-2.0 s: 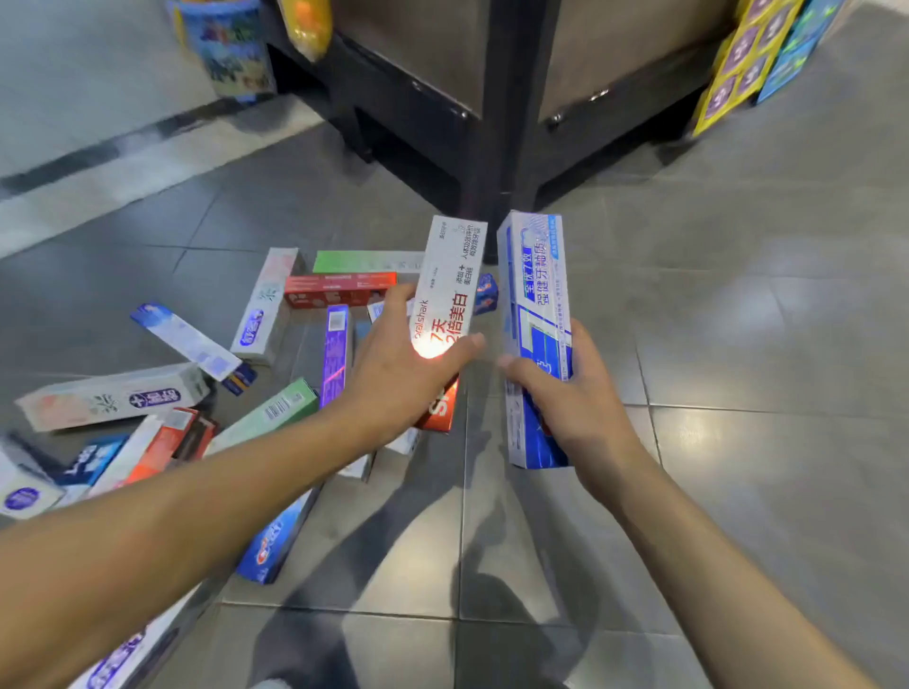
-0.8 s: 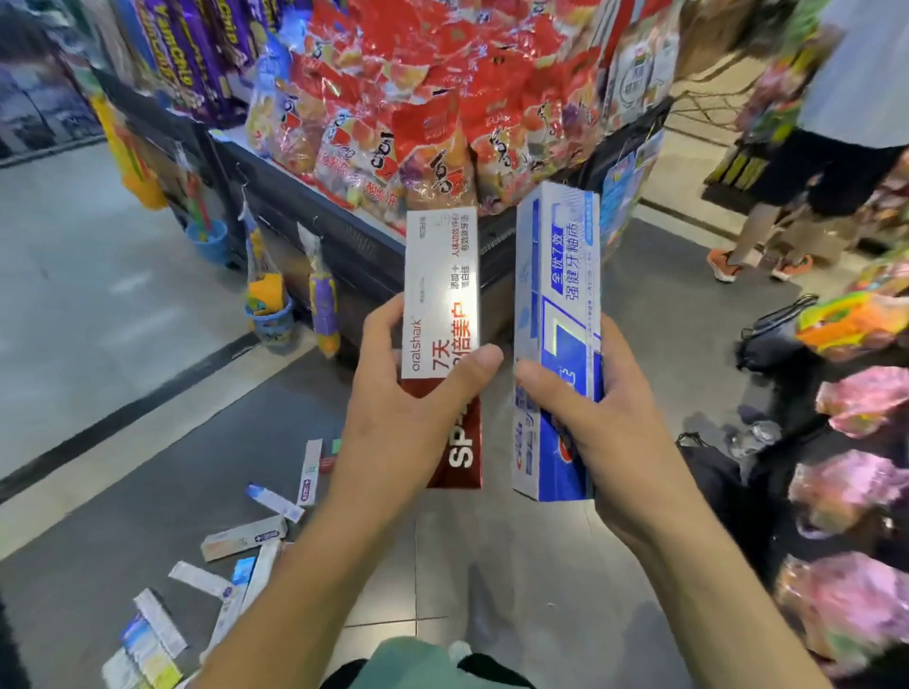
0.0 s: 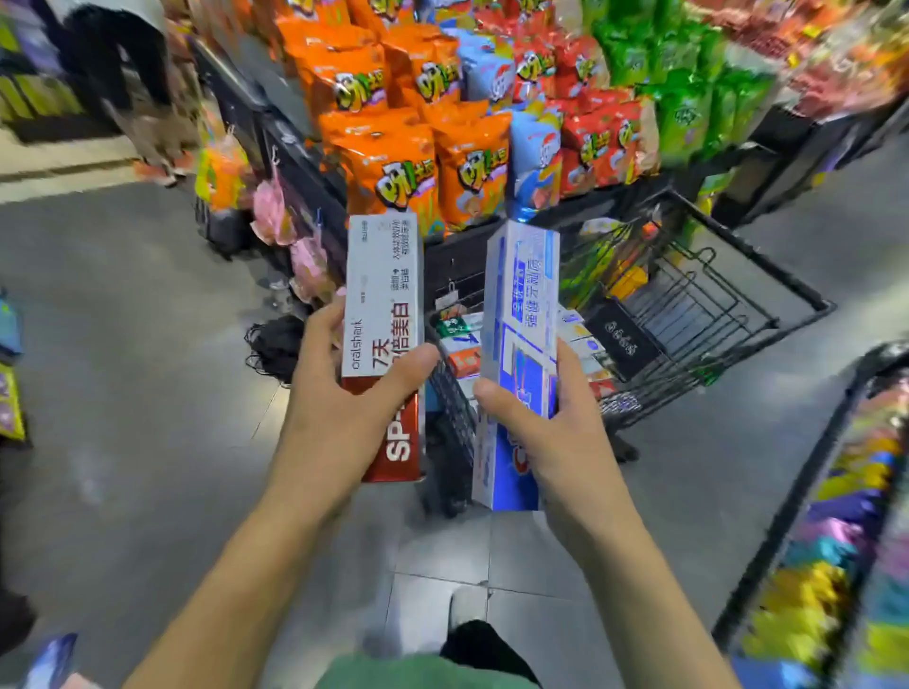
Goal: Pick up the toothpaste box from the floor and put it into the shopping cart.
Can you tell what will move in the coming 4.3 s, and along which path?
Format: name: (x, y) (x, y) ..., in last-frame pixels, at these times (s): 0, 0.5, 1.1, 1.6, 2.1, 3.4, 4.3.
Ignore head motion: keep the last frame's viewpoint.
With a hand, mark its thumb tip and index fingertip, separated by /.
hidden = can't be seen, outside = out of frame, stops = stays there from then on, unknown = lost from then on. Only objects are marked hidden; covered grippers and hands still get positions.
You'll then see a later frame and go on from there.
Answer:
white and dark red Oralshark SP-4 toothpaste box: (385, 345) (718, 302) (714, 267) (669, 287) (625, 358) (617, 364) (617, 364)
blue and white Crest 7 toothpaste box: (517, 367) (803, 336) (805, 278) (752, 276) (738, 288) (629, 356) (632, 382)
left hand: (434, 352)/(373, 298) (753, 316)/(691, 280) (739, 279)/(692, 252) (682, 300)/(657, 282) (634, 367)/(613, 355) (576, 356)/(555, 340) (594, 341)/(565, 327)
right hand: (477, 384)/(512, 322) (740, 360)/(766, 325) (769, 304)/(777, 280) (730, 302)/(732, 279) (722, 313)/(723, 288) (648, 370)/(632, 356) (618, 358)/(602, 347)

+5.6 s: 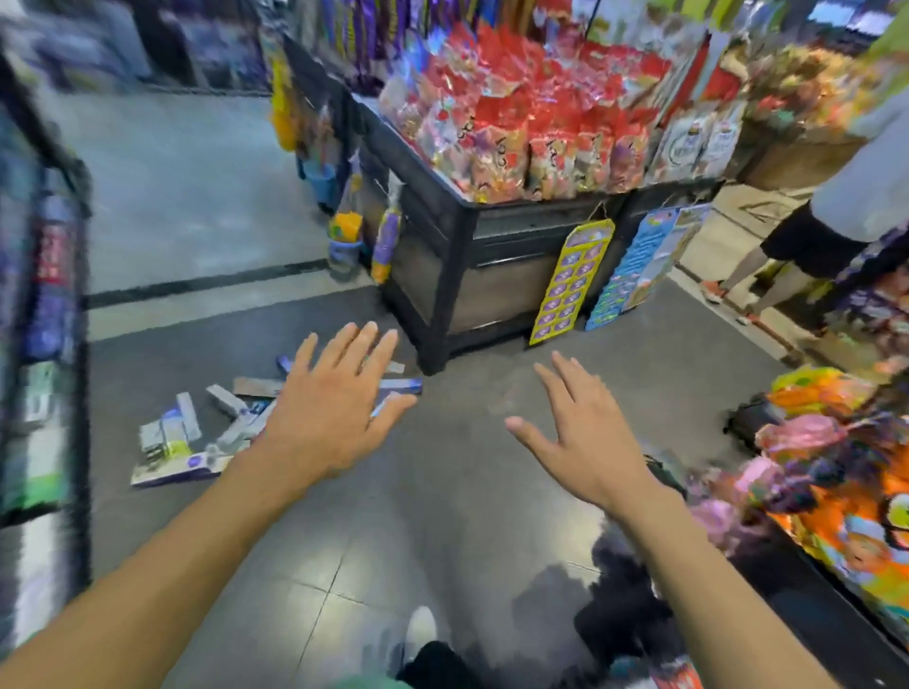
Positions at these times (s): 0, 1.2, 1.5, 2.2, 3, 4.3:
red Canban toothpaste box: hidden hidden (275, 428) (275, 428) (275, 428) (309, 413)
left hand: (409, 391)/(387, 335) (270, 230)/(232, 222) (205, 229)/(173, 224) (246, 393)/(227, 385) (252, 442)/(234, 438) (274, 450)/(262, 453)
right hand: (510, 420)/(539, 368) (316, 217)/(320, 208) (257, 213)/(265, 208) (284, 386)/(277, 368) (283, 428)/(272, 415) (302, 406)/(306, 413)

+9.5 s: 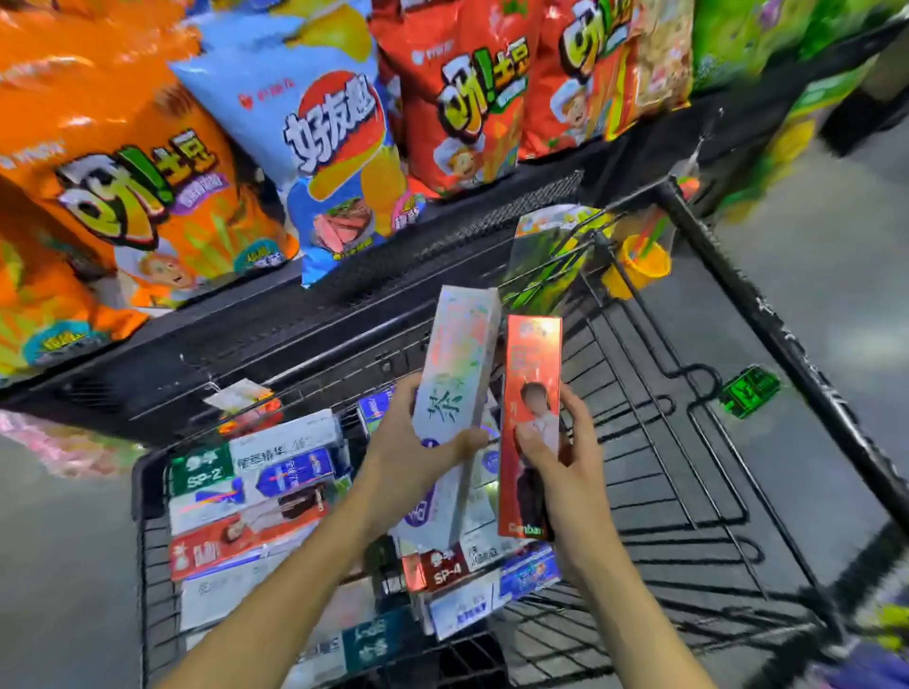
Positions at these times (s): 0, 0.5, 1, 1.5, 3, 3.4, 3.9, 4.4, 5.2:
white and peach tea toothpaste box with purple logo: (447, 412) (452, 405) (437, 381) (428, 385) (428, 385) hidden hidden hidden hidden
red Canban toothpaste box: (530, 426) (513, 428) (508, 435) (491, 447) (345, 506) hidden hidden hidden hidden
left hand: (488, 432)/(446, 377) (455, 430)/(444, 386) (429, 404)/(427, 374) (400, 410)/(390, 375) (106, 637)/(56, 604) outside outside outside outside
right hand: (516, 424)/(545, 382) (500, 433)/(520, 401) (484, 453)/(513, 411) (468, 470)/(492, 422) (188, 572)/(190, 525) outside outside outside outside

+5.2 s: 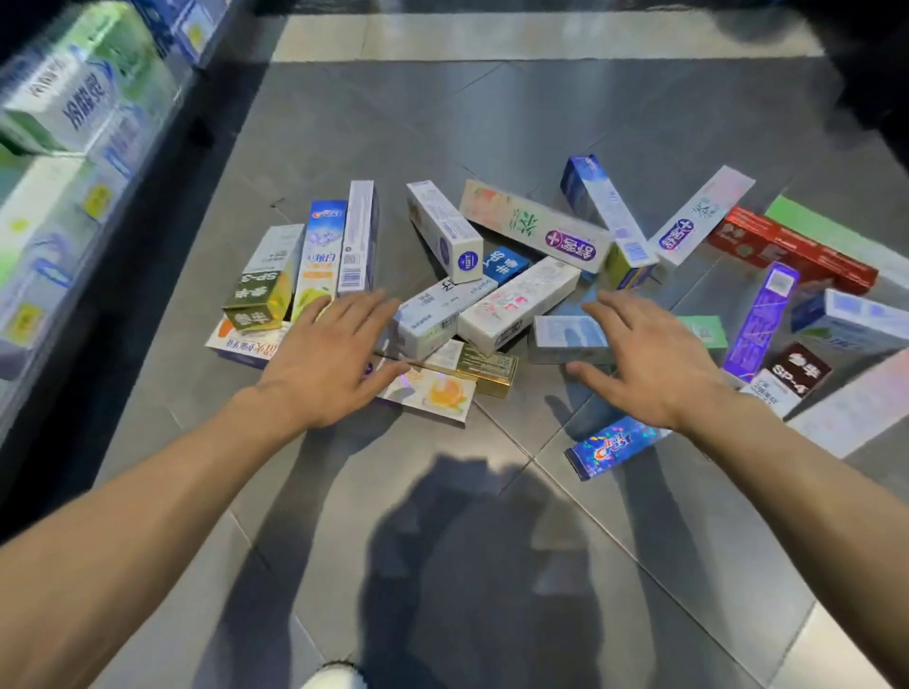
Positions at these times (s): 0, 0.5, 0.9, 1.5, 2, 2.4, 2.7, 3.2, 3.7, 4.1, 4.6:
white toothpaste box with round blue logo: (445, 230) (445, 230) (444, 230) (436, 221) (451, 243) (504, 222) (517, 268) (487, 223) hidden hidden hidden
green and white tea toothpaste box: (625, 338) (625, 338) (625, 338) (626, 337) (618, 303) (645, 301) (634, 308) (630, 217) hidden hidden hidden
left hand: (406, 361)/(384, 309) (421, 341)/(398, 293) (480, 214)/(437, 205) (462, 230)/(444, 225) (470, 292)/(461, 254) (518, 302)/(510, 249) (552, 315)/(535, 280) (539, 165)/(516, 180) unknown
right hand: (573, 364)/(595, 314) (574, 359)/(592, 307) (563, 349)/(579, 301) (585, 352)/(602, 320) (606, 332)/(626, 289) (661, 247)/(631, 259) (647, 254)/(598, 261) (632, 163)/(625, 125) unknown

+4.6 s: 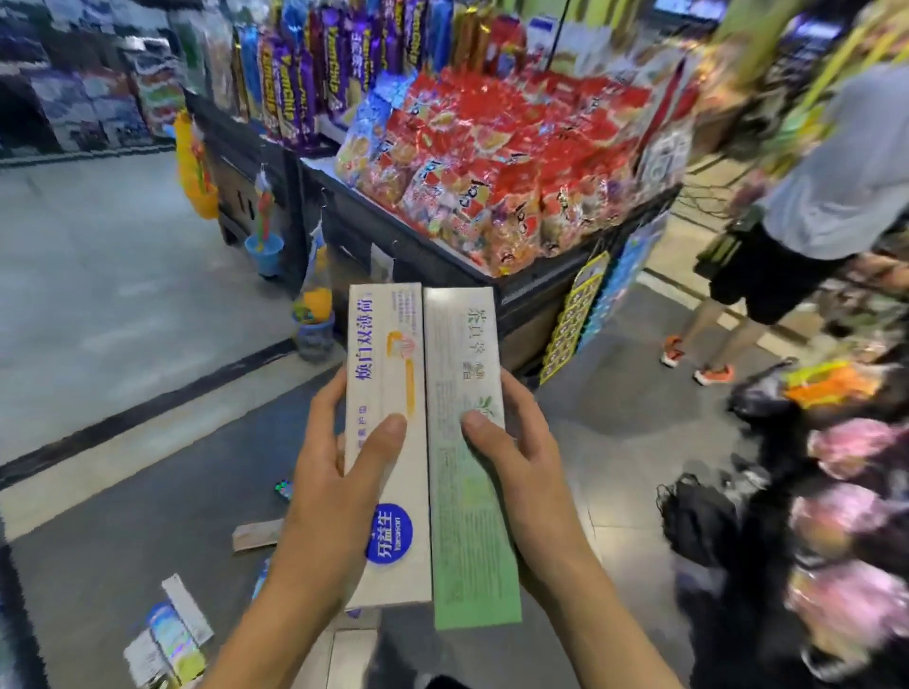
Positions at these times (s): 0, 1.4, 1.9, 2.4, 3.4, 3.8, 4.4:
white toothpaste box with round blue logo: (388, 443) hidden hidden outside outside outside outside
green and white tea toothpaste box: (470, 455) hidden hidden hidden outside outside outside

